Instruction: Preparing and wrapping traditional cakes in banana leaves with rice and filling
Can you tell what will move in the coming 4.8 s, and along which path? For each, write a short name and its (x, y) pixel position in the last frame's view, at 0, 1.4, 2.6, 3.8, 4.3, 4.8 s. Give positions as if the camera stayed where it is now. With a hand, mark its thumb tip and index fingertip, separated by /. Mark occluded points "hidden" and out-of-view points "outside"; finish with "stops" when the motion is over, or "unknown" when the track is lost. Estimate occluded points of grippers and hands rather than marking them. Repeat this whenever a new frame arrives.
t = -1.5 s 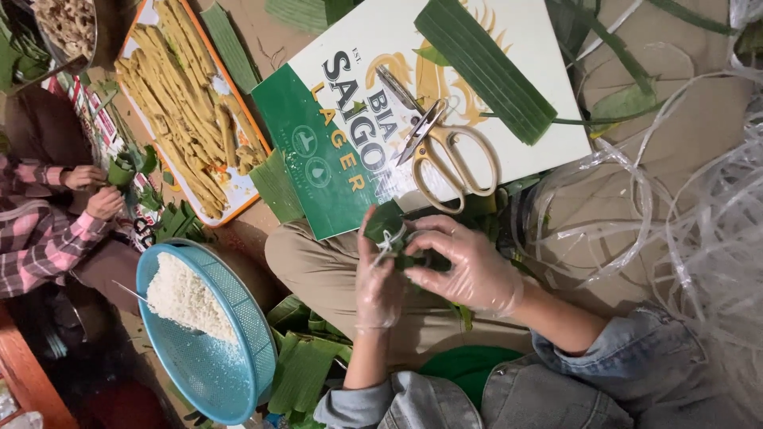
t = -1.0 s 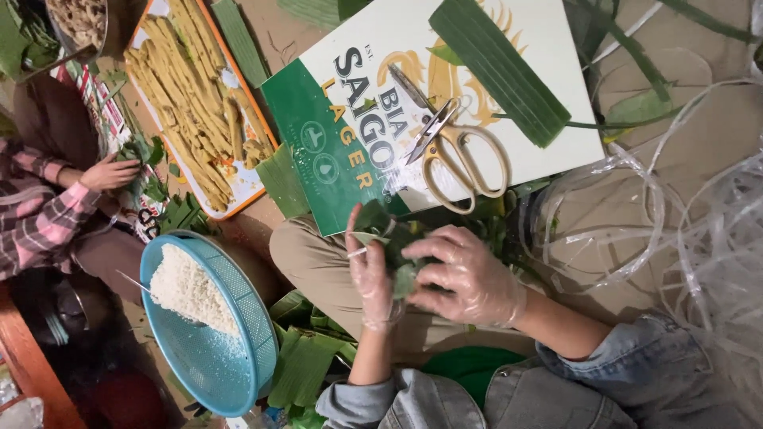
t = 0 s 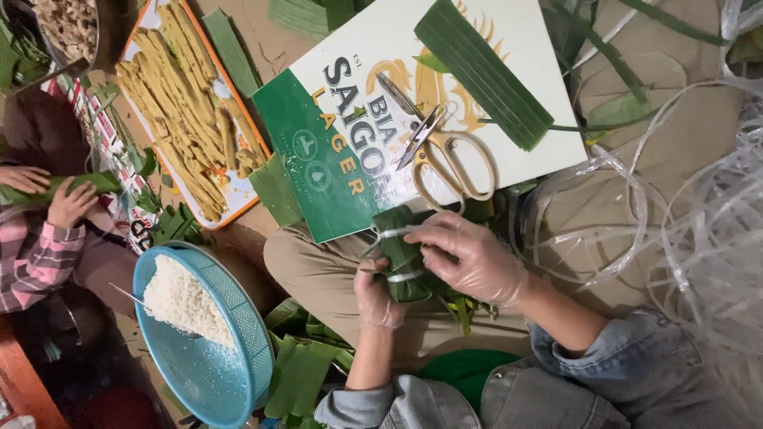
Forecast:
tied banana-leaf cake: (401, 254) (406, 257) (383, 250) (397, 259) (393, 260) (403, 261)
left hand: (385, 253)/(390, 249) (389, 249)/(407, 247) (407, 250)/(367, 233) (367, 243)/(386, 243) (369, 248)/(383, 243) (381, 246)/(393, 241)
right hand: (423, 251)/(408, 239) (419, 249)/(424, 235) (409, 260)/(413, 241) (425, 243)/(421, 236) (415, 265)/(420, 244) (419, 247)/(420, 235)

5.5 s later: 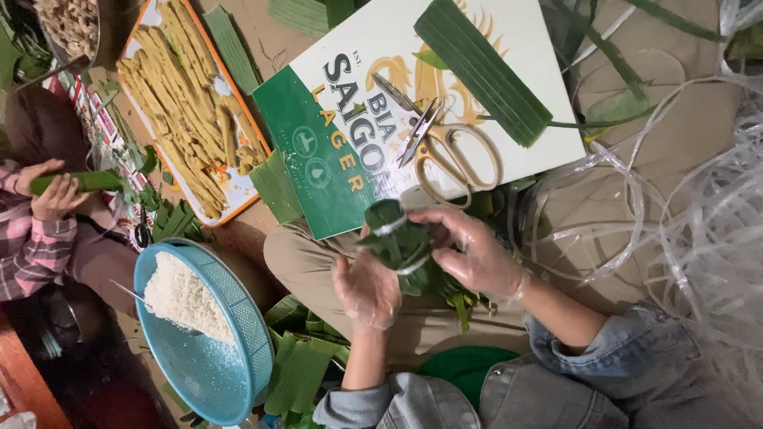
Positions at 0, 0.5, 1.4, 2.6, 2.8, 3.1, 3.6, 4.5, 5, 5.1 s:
tied banana-leaf cake: (398, 247) (401, 246) (405, 256) (400, 264) (390, 262) (394, 257) (392, 254) (402, 266) (261, 227) (299, 230)
thin dark leaf strip: hidden hidden hidden hidden hidden hidden hidden (403, 306) (344, 197) (314, 214)
left hand: (341, 253)/(370, 211) (385, 250)/(374, 206) (382, 240)/(404, 235) (383, 243)/(388, 242) (370, 241)/(377, 250) (394, 259)/(372, 228) (400, 250)/(374, 235) (427, 290)/(391, 229) (297, 230)/(231, 224) (335, 239)/(270, 219)
right hand: (432, 251)/(412, 220) (414, 251)/(418, 233) (427, 241)/(424, 237) (421, 267)/(424, 267) (418, 262)/(419, 270) (423, 267)/(422, 265) (423, 274)/(416, 250) (429, 294)/(427, 291) (457, 164)/(470, 142) (424, 208)/(417, 153)

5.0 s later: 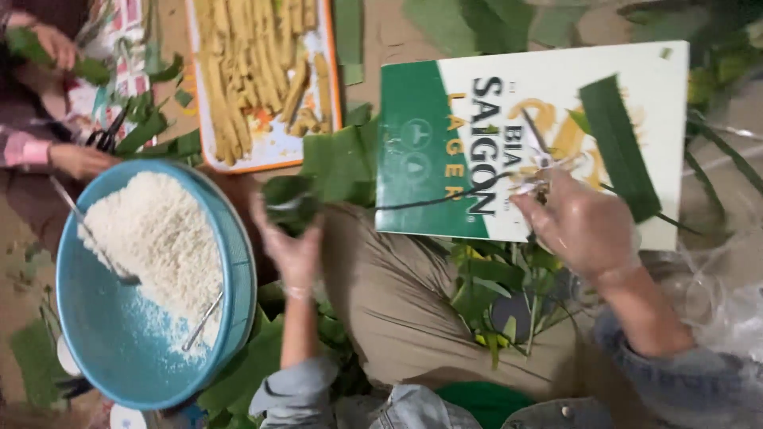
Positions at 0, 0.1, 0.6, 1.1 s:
tied banana-leaf cake: (290, 204) (338, 219) (448, 280) hidden
thin dark leaf strip: (471, 191) (464, 191) (444, 211) (444, 211)
left hand: (322, 220)/(261, 190) (369, 239)/(314, 198) (454, 317)/(421, 265) (435, 305)/(413, 263)
right hand: (516, 206)/(530, 193) (484, 231)/(488, 185) (437, 318)/(444, 249) outside

